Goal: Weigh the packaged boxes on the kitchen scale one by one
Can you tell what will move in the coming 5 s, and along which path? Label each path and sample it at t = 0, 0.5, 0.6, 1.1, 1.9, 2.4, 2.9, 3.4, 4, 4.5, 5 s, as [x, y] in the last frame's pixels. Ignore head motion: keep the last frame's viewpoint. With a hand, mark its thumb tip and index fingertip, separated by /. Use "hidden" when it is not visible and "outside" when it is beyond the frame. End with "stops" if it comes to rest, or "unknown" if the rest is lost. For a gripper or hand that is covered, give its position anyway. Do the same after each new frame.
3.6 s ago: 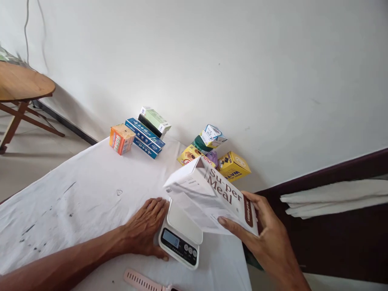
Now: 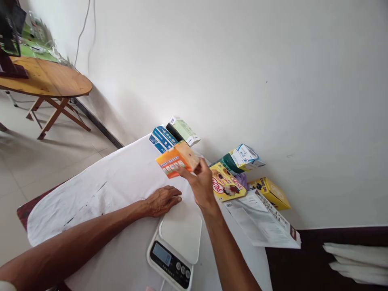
orange pack: [178, 160] [207, 232] [207, 232] [216, 223] [217, 192] stops
blue toothpaste box: [165, 137] [165, 137] [165, 137] [165, 137] [165, 137] [170, 142] [186, 147] [192, 231] [188, 232] [248, 249] [262, 261]
left hand: [181, 198]/[184, 199] [177, 191]/[181, 192] [178, 191]/[182, 193] [178, 191]/[181, 193] [177, 191]/[182, 194] [176, 190]/[182, 193] [176, 191]/[181, 194] [179, 183]/[179, 186] [180, 181]/[180, 185] [186, 189]/[185, 194] [187, 197]/[187, 202]
right hand: [183, 172]/[193, 164] [206, 247]/[214, 231] [205, 247]/[214, 230] [215, 233]/[224, 219] [219, 194]/[238, 190] [174, 154]/[181, 148] [190, 161]/[195, 161] [204, 255]/[209, 237] [196, 256]/[204, 233] [249, 266]/[260, 261] [213, 215]/[218, 204]

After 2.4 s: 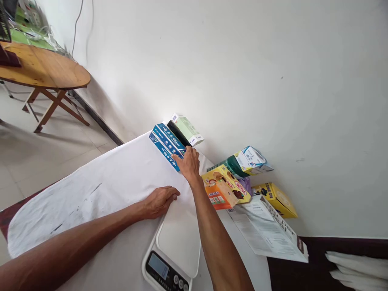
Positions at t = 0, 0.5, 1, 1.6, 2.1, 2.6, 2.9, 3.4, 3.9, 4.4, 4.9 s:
blue toothpaste box: [170, 141] [189, 148] [192, 244] [190, 247] [253, 261] [274, 288] stops
blue toothpaste box: [164, 152] [164, 152] [164, 152] [164, 152] [164, 152] [164, 152] [166, 149] [181, 158] [182, 243] [179, 239] [278, 286]
left hand: [175, 195]/[181, 198] [176, 196]/[181, 199] [179, 188]/[179, 190] [180, 186]/[181, 189] [187, 195]/[185, 199] [187, 205]/[187, 208] [187, 204]/[185, 210] [186, 205]/[183, 210] [176, 182]/[181, 191] stops
right hand: [174, 154]/[183, 148] [192, 164]/[198, 164] [204, 271]/[210, 249] [195, 270]/[205, 245] [251, 279]/[261, 271] [216, 225]/[222, 213] [171, 163]/[179, 158] [183, 174]/[192, 167] [196, 272]/[203, 247] [188, 272]/[204, 242] outside

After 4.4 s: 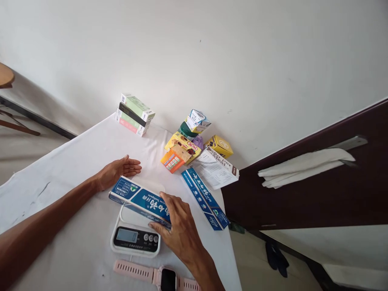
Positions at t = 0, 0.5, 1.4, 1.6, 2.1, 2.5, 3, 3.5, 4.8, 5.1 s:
blue toothpaste box: [142, 201] [216, 201] [208, 193] stops
light green and white box: [138, 107] [138, 107] [138, 107] [138, 107] [137, 110] [152, 184] [144, 204] [189, 201] [219, 184] [219, 184]
left hand: [130, 155]/[139, 163] [131, 155]/[139, 164] [132, 157]/[140, 166] [132, 156]/[140, 166] [130, 156]/[139, 166] [122, 149]/[134, 160] [131, 157]/[146, 169] [134, 166]/[148, 177] stops
right hand: [153, 221]/[159, 193] [217, 217]/[229, 203] [164, 158]/[170, 149] [142, 124]/[154, 112] [140, 119]/[149, 113] [161, 195]/[168, 178] [154, 221]/[163, 192] [191, 214]/[204, 196] [136, 129]/[143, 118] [133, 118]/[139, 116]

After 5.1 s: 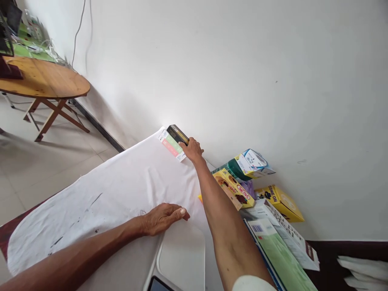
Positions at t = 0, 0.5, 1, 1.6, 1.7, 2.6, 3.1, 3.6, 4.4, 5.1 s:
black and gold box: [178, 136] [214, 189] [188, 261] [224, 274] [231, 280] hidden hidden outside stops
light green and white box: [173, 143] [173, 143] [173, 143] [173, 143] [173, 143] [173, 143] [177, 142] [214, 222] [187, 259] outside
left hand: [186, 207]/[192, 222] [185, 203]/[190, 223] [183, 201]/[189, 214] [183, 200]/[189, 214] [184, 201]/[189, 214] [185, 207]/[189, 221] [183, 202]/[188, 219] [181, 198]/[186, 210] [182, 194]/[187, 208] [182, 194]/[188, 208]
right hand: [180, 142]/[185, 141] [215, 202]/[222, 192] [191, 286]/[208, 257] outside/[239, 278] outside/[248, 285] [190, 190]/[198, 178] [180, 149]/[184, 147] [228, 244]/[232, 225] [195, 287]/[206, 258] outside

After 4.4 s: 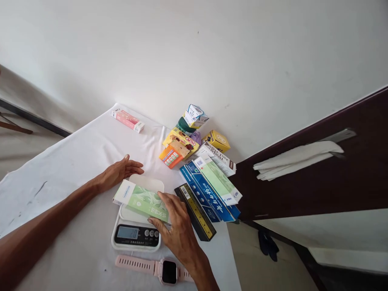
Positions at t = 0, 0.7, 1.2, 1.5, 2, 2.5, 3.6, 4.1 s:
light green and white box: [145, 202] [207, 203] [199, 203] [195, 198] stops
pink and white box: [127, 120] [127, 120] [127, 120] [127, 120] [124, 120] [147, 152] [180, 194] [209, 196]
right hand: [153, 216]/[156, 194] [209, 215]/[219, 202] [193, 202]/[204, 186] [134, 150]/[137, 138] [128, 127]/[133, 124] [152, 166]/[158, 154] [187, 212]/[196, 195] [213, 212]/[223, 199]

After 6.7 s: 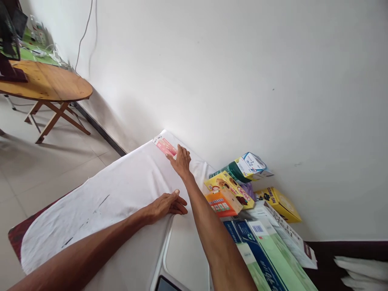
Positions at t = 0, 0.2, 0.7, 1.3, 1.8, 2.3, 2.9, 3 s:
light green and white box: [253, 269] [253, 269] [254, 285] [211, 270] [198, 270] [210, 226] [170, 143] [171, 143]
right hand: [168, 154]/[176, 147] [183, 182]/[188, 171] outside/[269, 282] [210, 283]/[220, 257] [218, 288]/[234, 257] [214, 245]/[224, 223] [171, 150]/[178, 145] [170, 150]/[178, 145]

